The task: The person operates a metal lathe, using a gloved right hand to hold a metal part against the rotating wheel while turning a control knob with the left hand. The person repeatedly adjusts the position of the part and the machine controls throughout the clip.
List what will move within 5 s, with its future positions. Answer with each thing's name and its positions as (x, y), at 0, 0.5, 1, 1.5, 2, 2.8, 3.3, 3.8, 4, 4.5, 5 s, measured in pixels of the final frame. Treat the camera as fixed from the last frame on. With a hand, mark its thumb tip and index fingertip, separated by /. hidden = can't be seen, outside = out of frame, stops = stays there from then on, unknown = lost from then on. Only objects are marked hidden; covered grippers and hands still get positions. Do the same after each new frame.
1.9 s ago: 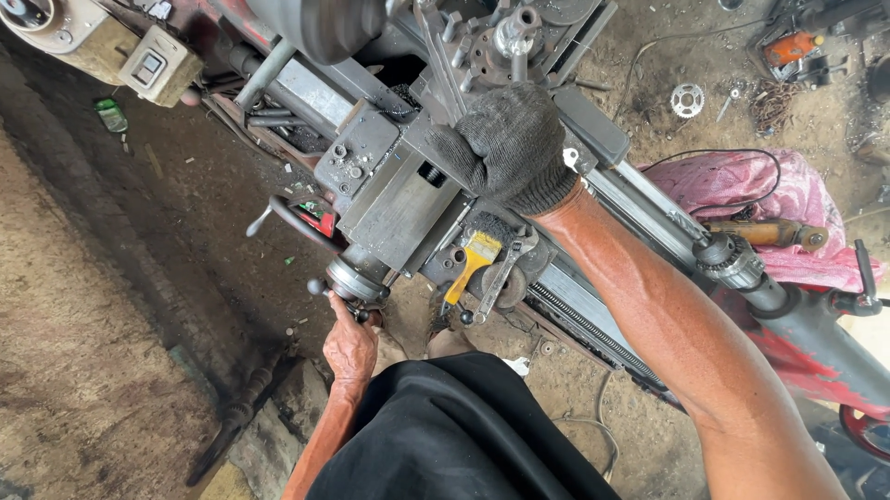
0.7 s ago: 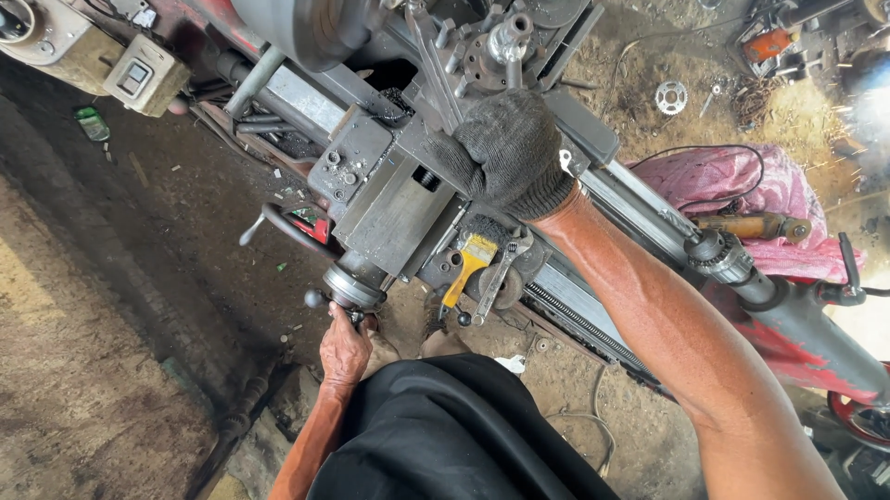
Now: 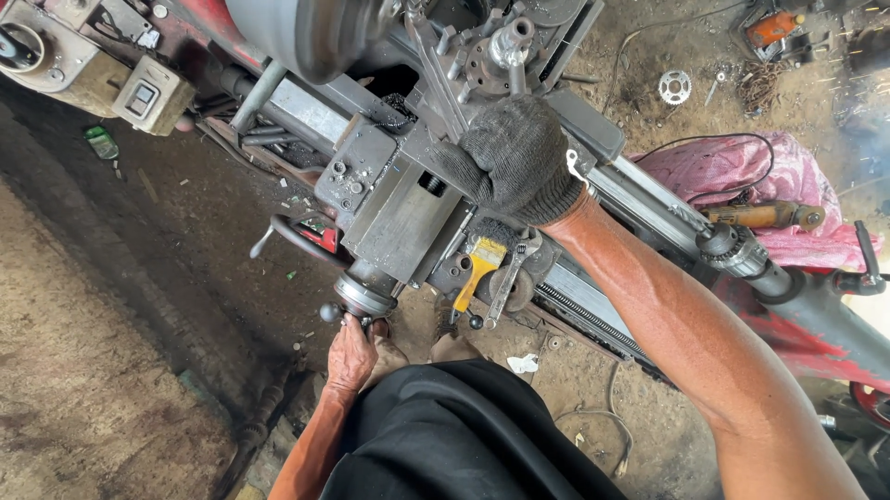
left hand: (371, 328)/(347, 312) (353, 352)/(354, 322) (325, 305)/(367, 317) (334, 308)/(362, 310) (342, 314)/(359, 311) (356, 316)/(365, 299) (363, 320)/(352, 299) (367, 323)/(345, 293) (368, 326)/(338, 297) (373, 326)/(331, 298) (377, 330)/(325, 305)
right hand: (431, 152)/(485, 170) (436, 147)/(470, 151) (437, 140)/(470, 152) (433, 137)/(481, 152) (432, 135)/(480, 154) (433, 140)/(481, 150) (432, 140)/(477, 149) (433, 138)/(474, 144) (434, 138)/(477, 147) stops

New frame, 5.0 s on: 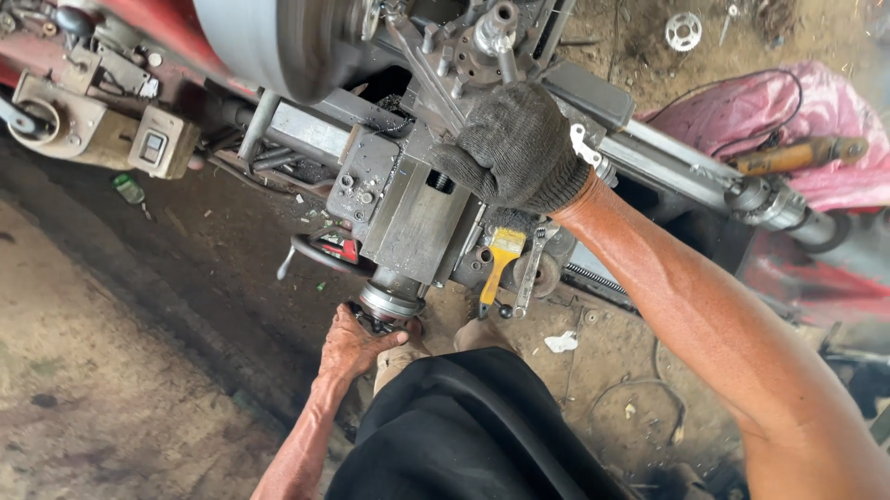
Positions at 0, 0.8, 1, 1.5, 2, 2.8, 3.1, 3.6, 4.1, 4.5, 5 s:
left hand: (408, 336)/(356, 318) (414, 334)/(353, 315) (413, 335)/(350, 315) (414, 335)/(351, 317) (414, 334)/(350, 317) (386, 332)/(374, 345) (385, 330)/(371, 341) (391, 334)/(372, 340) (388, 334)/(372, 332) (385, 336)/(372, 328) (387, 333)/(372, 323)

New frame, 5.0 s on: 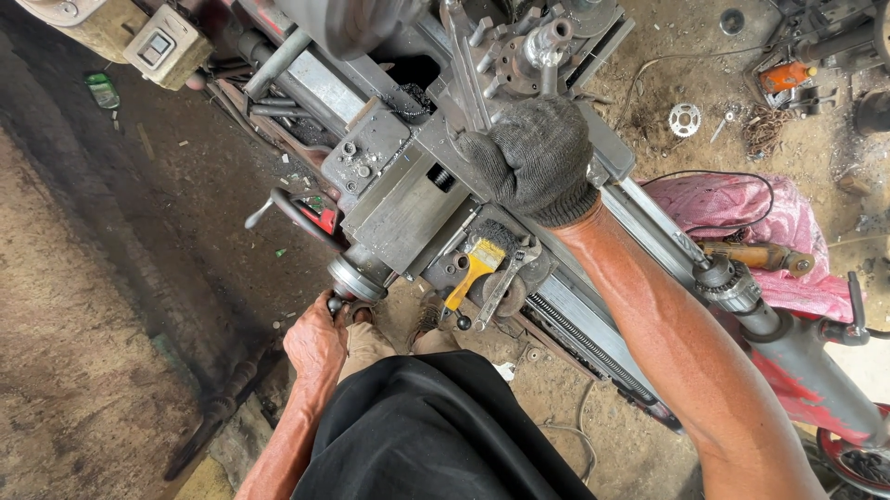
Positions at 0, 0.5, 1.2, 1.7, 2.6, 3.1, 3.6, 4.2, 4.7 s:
left hand: (343, 311)/(330, 297) (343, 314)/(332, 298) (345, 323)/(330, 292) (346, 326)/(327, 289) stops
right hand: (470, 145)/(488, 144) (469, 148)/(487, 140) (463, 136)/(493, 161) (458, 139)/(503, 158) (467, 137)/(486, 145) (467, 137)/(490, 148) (460, 135)/(489, 152) (465, 133)/(491, 151) (464, 136)/(484, 140)

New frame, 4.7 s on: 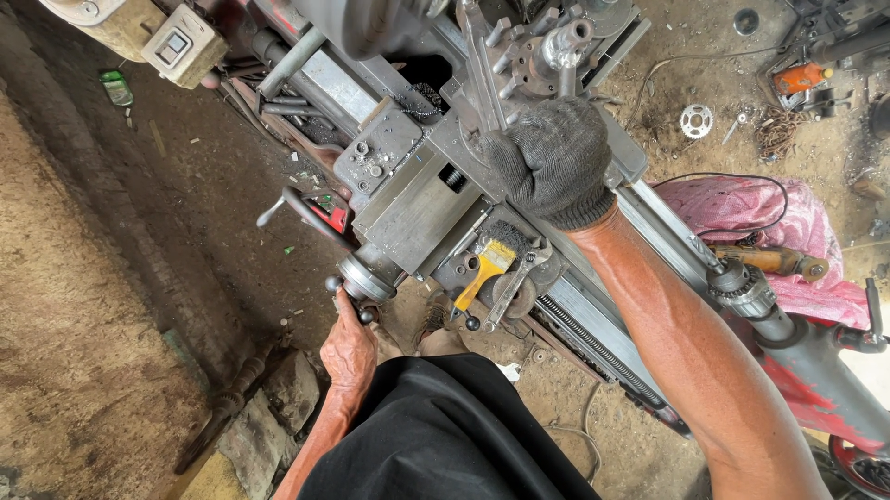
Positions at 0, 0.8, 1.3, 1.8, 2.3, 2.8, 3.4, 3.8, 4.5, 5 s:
small silver dial handwheel with ball crank: (359, 289) (360, 289) (360, 289) (360, 288) (362, 287) (371, 285) (372, 281) stops
left hand: (359, 329)/(340, 291) (363, 329)/(338, 292) (364, 328)/(339, 292) (366, 327)/(340, 292) (368, 328)/(340, 292) (367, 321)/(340, 285) (352, 311)/(343, 300) (332, 296)/(340, 289) (314, 201)/(304, 211) (330, 228)/(323, 270)
right hand: (485, 137)/(504, 141) (485, 139)/(505, 149) (487, 139)/(505, 147) (485, 137)/(505, 145) (490, 135)/(506, 143) (491, 134)/(525, 154) (486, 138)/(516, 155) stops

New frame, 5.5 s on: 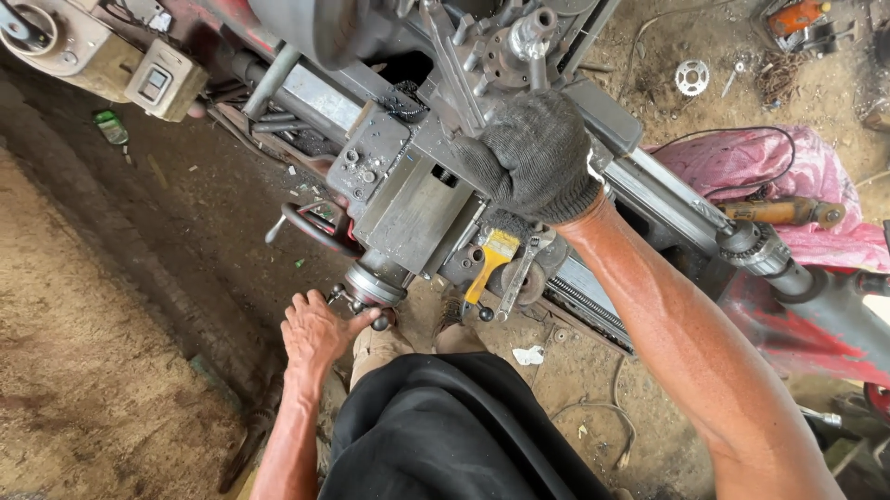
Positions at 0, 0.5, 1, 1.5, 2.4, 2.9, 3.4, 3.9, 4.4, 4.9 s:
left hand: (375, 310)/(320, 309) (392, 331)/(373, 330) (360, 316)/(369, 301) (366, 307)/(363, 304) (367, 314)/(338, 292) (347, 301)/(344, 309) (355, 310)/(351, 311) (349, 312)/(355, 310) stops
right hand: (457, 149)/(499, 167) (459, 139)/(502, 156) (461, 145)/(501, 157) (459, 141)/(499, 162) (459, 146)/(498, 163) (460, 154)/(497, 165) (461, 158)/(482, 153) (464, 161)/(502, 177) (464, 161)/(502, 167) (463, 163)/(509, 172)

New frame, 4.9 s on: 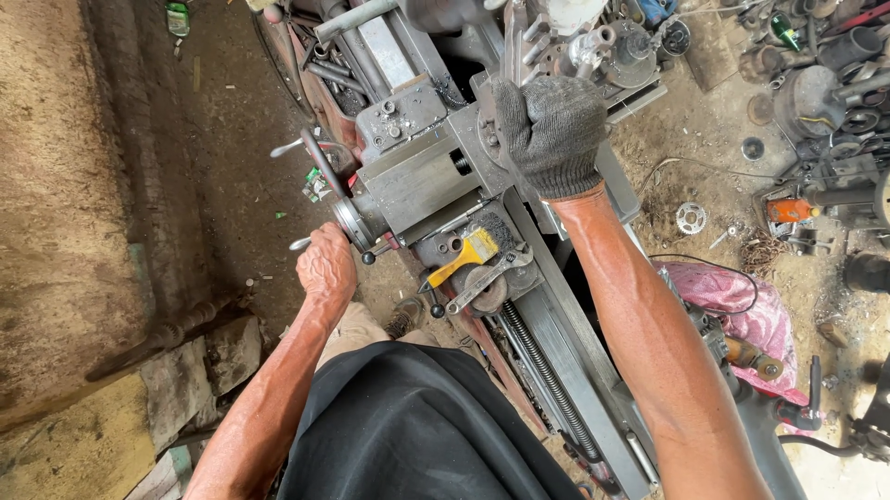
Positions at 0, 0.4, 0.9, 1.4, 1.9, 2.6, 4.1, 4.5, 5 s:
left hand: (324, 237)/(329, 241) (334, 232)/(332, 241) (336, 239)/(324, 230) (336, 240)/(302, 200) (329, 233)/(316, 233) (333, 229)/(329, 231) (340, 232)/(306, 227) (341, 234)/(300, 231) (336, 241)/(296, 238)
right hand: (500, 85)/(531, 122) (502, 83)/(528, 126) (505, 86)/(527, 122) (512, 78)/(533, 118) (512, 59)/(529, 91) (508, 59)/(539, 89) (509, 56)/(533, 89) (511, 59)/(532, 97) (512, 62)/(536, 109)

